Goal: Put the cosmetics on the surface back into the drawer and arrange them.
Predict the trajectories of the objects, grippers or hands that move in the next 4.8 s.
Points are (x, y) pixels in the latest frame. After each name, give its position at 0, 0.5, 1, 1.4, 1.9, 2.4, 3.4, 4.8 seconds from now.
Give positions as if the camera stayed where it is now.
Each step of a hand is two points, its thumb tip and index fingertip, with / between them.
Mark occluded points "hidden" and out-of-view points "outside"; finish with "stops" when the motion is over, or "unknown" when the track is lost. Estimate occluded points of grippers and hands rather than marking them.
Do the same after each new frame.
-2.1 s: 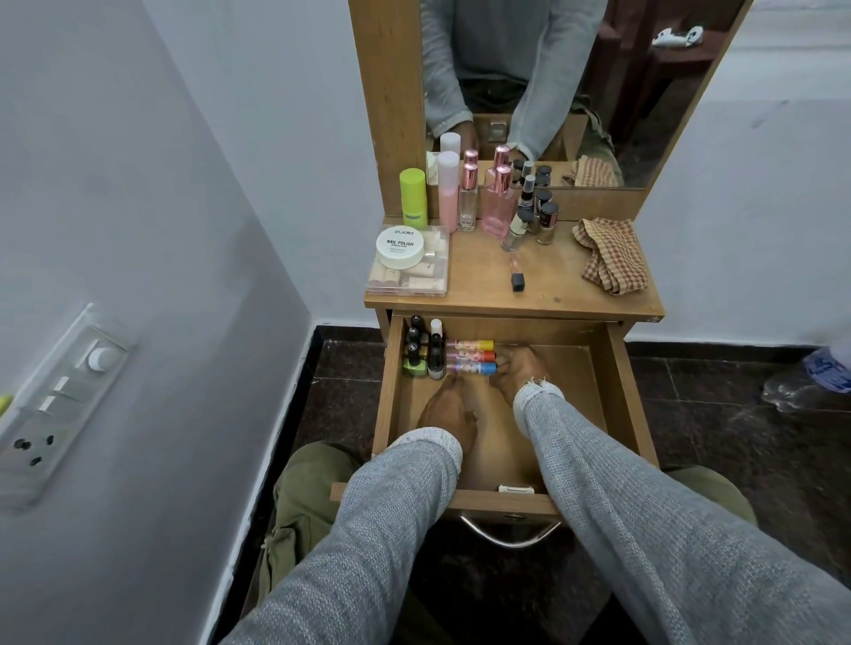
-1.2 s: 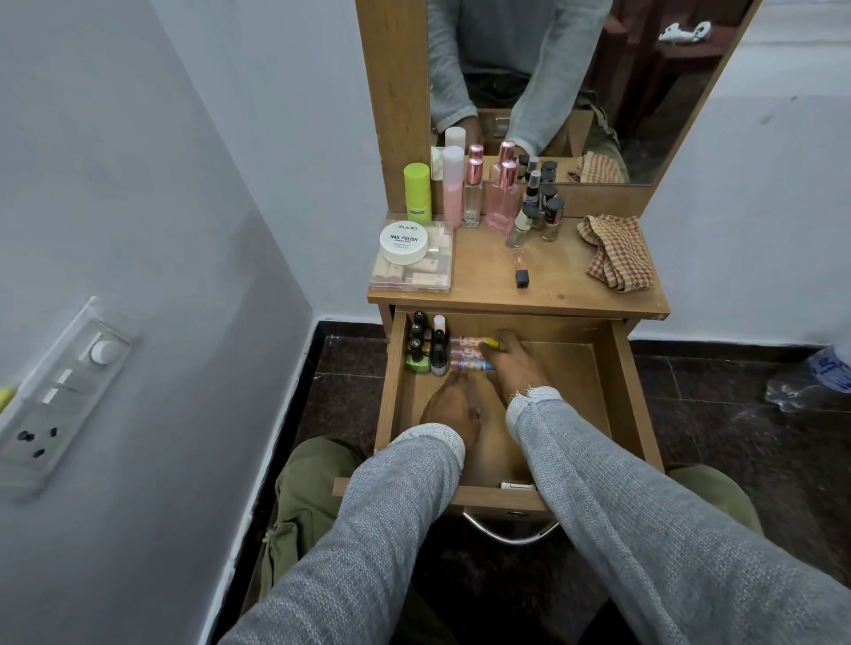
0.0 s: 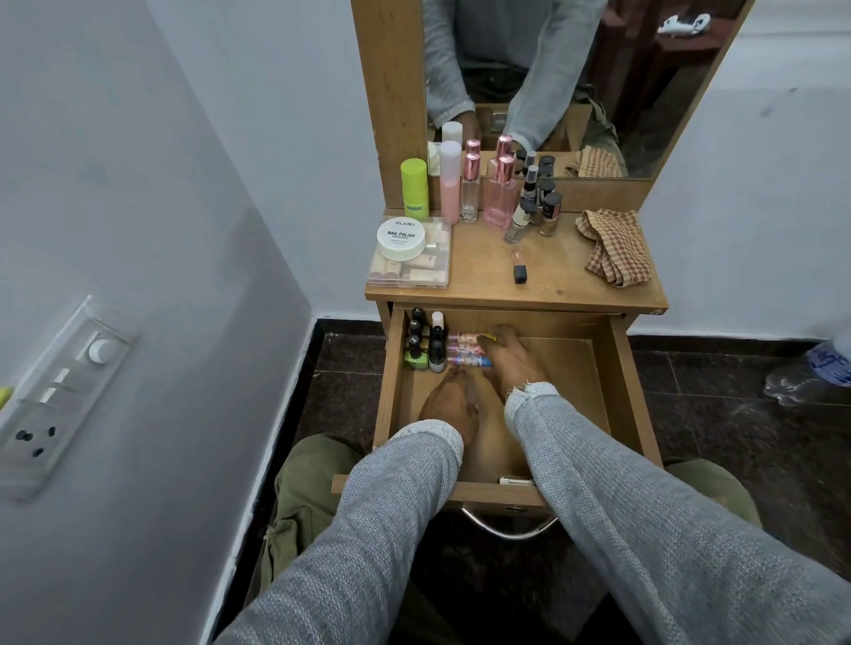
lip gloss tube with black cap: (519, 266) (519, 263) (523, 289) (492, 386) (480, 372) stops
left hand: (473, 404)/(461, 365) (472, 403)/(466, 371) (469, 403)/(465, 371) (467, 402)/(468, 372) (467, 400)/(464, 368) (467, 400)/(464, 369) (468, 400)/(463, 374) (407, 280)/(413, 271)
right hand: (472, 350)/(476, 336) (513, 272)/(533, 263) (532, 294)/(538, 286) (507, 391)/(505, 388) (501, 379)/(501, 369) (504, 372)/(503, 375) (497, 374)/(501, 348) (438, 300)/(440, 271)

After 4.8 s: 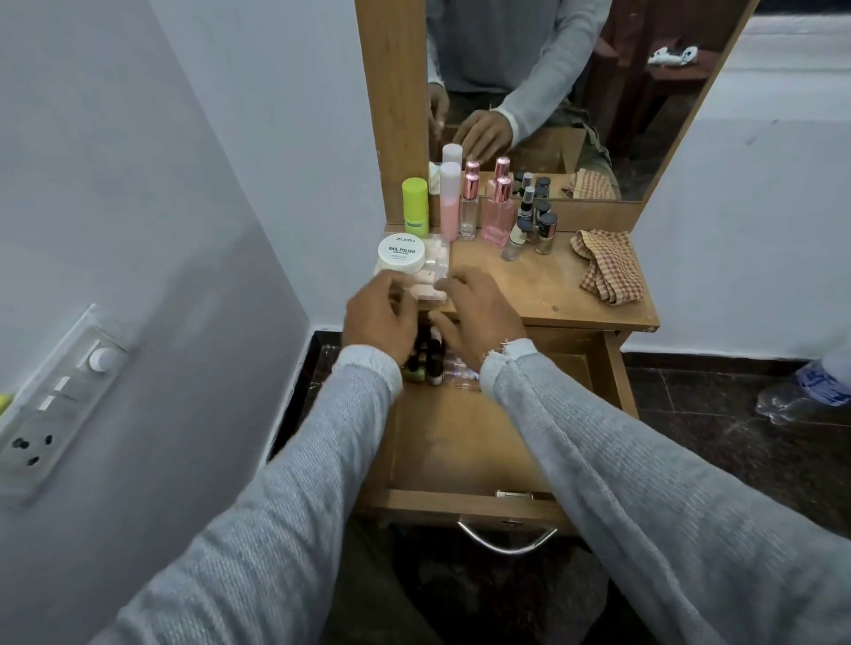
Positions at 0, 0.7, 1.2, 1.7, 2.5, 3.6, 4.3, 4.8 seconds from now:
round white nail polish remover jar: (402, 251) (403, 255) (419, 264) stops
clear plastic compartment box: (423, 274) (437, 295) (479, 309) (485, 308) (511, 398) (453, 424) stops
left hand: (407, 295)/(413, 286) (418, 275)/(387, 240) (429, 280)/(410, 248) (457, 315)/(451, 320) (459, 418)/(450, 426) (448, 458)/(457, 405) stops
right hand: (437, 315)/(439, 287) (490, 357)/(468, 317) (534, 352)/(521, 315) (531, 327)/(527, 301) (541, 390)/(542, 378) (470, 416)/(479, 409) stops

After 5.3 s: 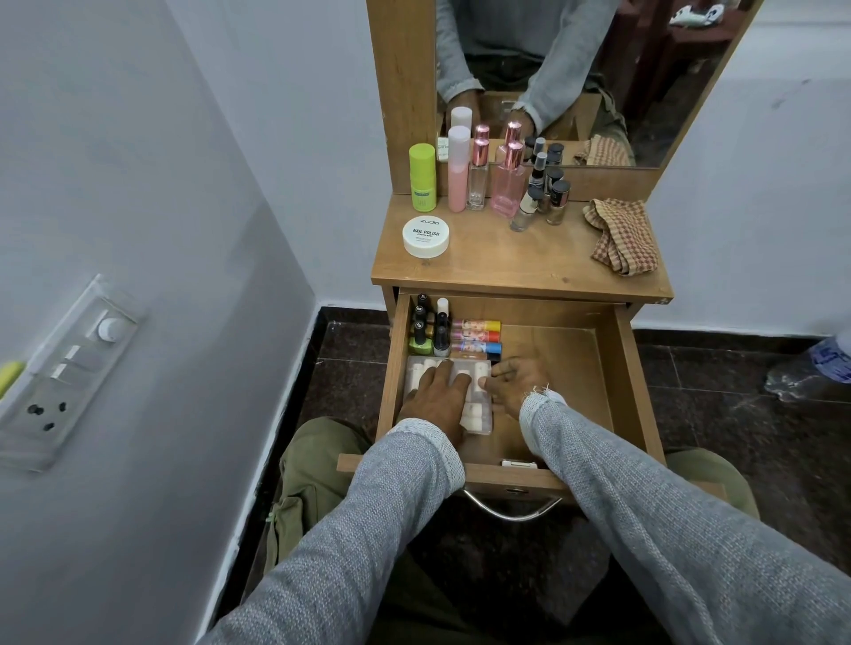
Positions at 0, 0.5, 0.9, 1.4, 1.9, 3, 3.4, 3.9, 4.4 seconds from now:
clear plastic compartment box: (459, 394) (458, 393) (458, 393) (458, 393) (458, 394) (426, 376) stops
small black-capped vial with white label: (527, 209) (527, 209) (527, 209) (527, 209) (527, 209) (527, 209) (526, 209) (524, 209) (519, 325)
small black-capped glass vial: (557, 202) (557, 202) (557, 202) (557, 202) (557, 202) (557, 202) (558, 195) (561, 204) (557, 315)
left hand: (456, 427)/(463, 373) (456, 429)/(464, 374) (456, 427)/(463, 372) (458, 427)/(464, 372) (458, 429)/(464, 374) (517, 212)/(518, 190) (534, 207)/(535, 188) (529, 213)/(531, 190) (528, 325)/(523, 300)
right hand: (477, 383)/(485, 378) (477, 384)/(485, 379) (478, 384)/(485, 379) (477, 385)/(484, 380) (477, 383)/(484, 381) (569, 204)/(578, 186) (551, 208)/(562, 182) (557, 209)/(567, 184) (553, 320)/(559, 290)

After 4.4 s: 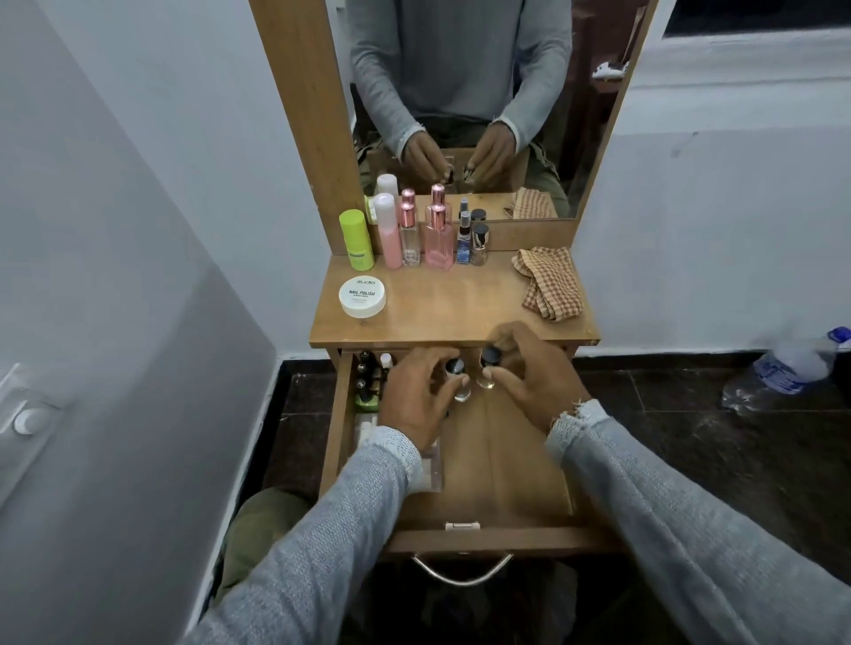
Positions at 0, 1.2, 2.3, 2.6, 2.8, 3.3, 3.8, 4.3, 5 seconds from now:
small black-capped glass vial: (479, 245) (479, 245) (479, 245) (479, 245) (479, 245) (479, 245) (479, 245) (482, 246) (493, 385)
left hand: (463, 378)/(457, 354) (457, 377)/(453, 359) (455, 376)/(445, 368) (453, 377)/(443, 368) (442, 383)/(441, 373) (432, 386)/(443, 378) (440, 315)/(439, 297) (441, 325)/(436, 289) (429, 317)/(435, 297)
right hand: (485, 373)/(488, 344) (472, 388)/(471, 375) (467, 385)/(472, 383) (469, 386)/(472, 381) (476, 387)/(476, 379) (481, 391)/(481, 389) (485, 267)/(487, 252) (480, 247)/(485, 226) (487, 390)/(493, 374)

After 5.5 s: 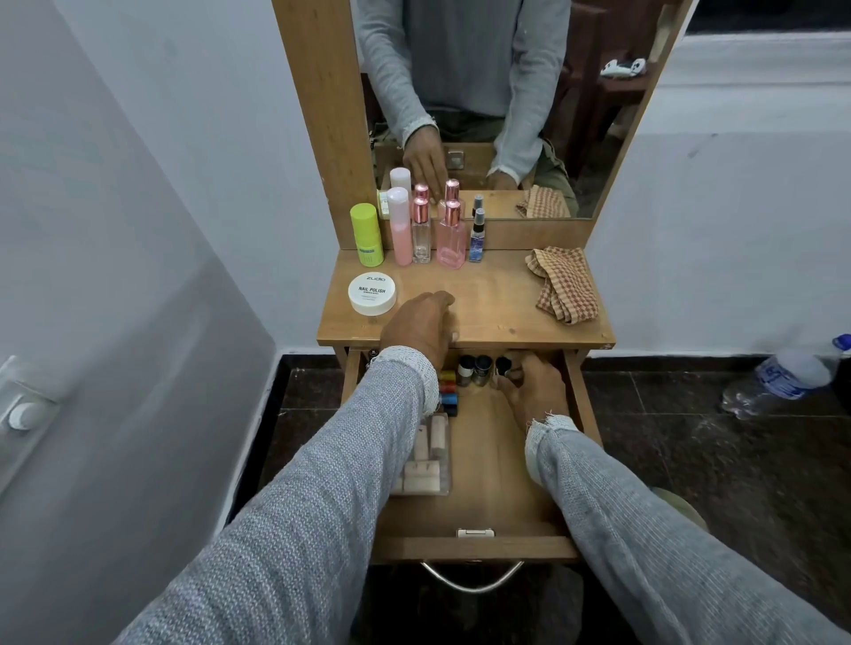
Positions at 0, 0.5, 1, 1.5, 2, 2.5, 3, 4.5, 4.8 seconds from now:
wide pink perfume bottle: (451, 238) (451, 238) (451, 238) (451, 238) (447, 241) (445, 249) (423, 299) stops
left hand: (442, 318)/(448, 296) (442, 321)/(448, 295) (442, 317)/(448, 294) (439, 319)/(449, 297) (434, 271)/(434, 248) (409, 264)/(410, 239) (418, 295)/(413, 243) (414, 301)/(416, 253) (415, 301)/(417, 255)
right hand: (496, 382)/(510, 368) (502, 385)/(511, 372) (505, 387)/(514, 374) (484, 340)/(490, 340) (453, 234)/(451, 199) (447, 238)/(447, 201) (426, 290)/(415, 250) (423, 240)/(418, 199) (422, 239)/(419, 201)

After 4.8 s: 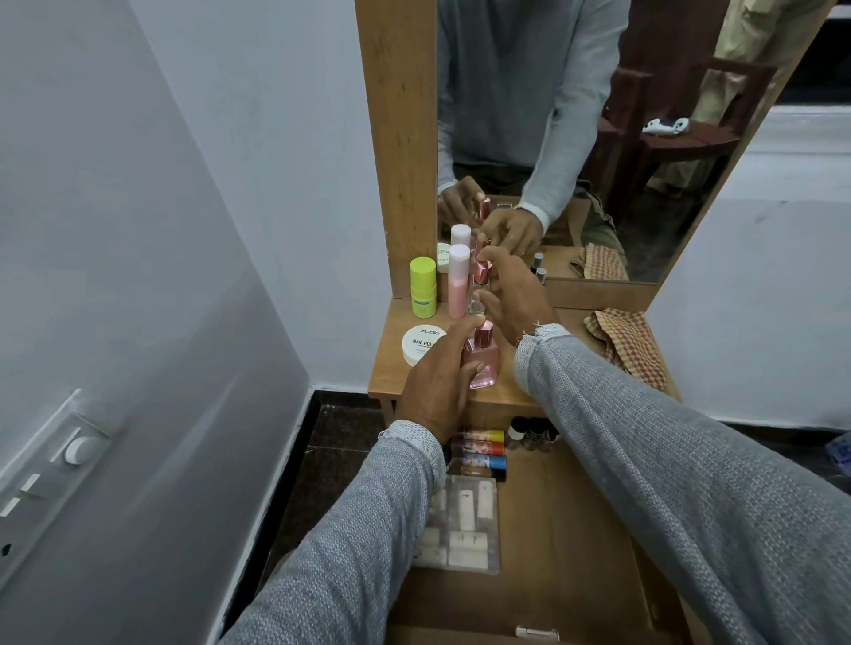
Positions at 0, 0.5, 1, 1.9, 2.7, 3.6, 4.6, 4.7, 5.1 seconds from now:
wide pink perfume bottle: (483, 359) (479, 359) (511, 384) (526, 413) (532, 514) (531, 520) (530, 512) (527, 506) (522, 495)
slim clear perfume bottle with rose cap: (479, 287) (500, 297) (572, 364) (561, 401) (562, 519) (557, 523) (553, 509) (552, 508) (545, 494)
left hand: (474, 362)/(480, 316) (471, 361)/(478, 316) (500, 384)/(511, 340) (523, 408)/(527, 360) (530, 507)/(535, 470) (524, 492)/(527, 481) (526, 544)/(532, 475) (517, 533)/(529, 470) (517, 522)/(522, 466)
right hand: (480, 296)/(480, 258) (500, 295)/(502, 256) (571, 360)/(579, 319) (562, 389)/(566, 351) (565, 507)/(555, 473) (560, 513)/(553, 497) unknown

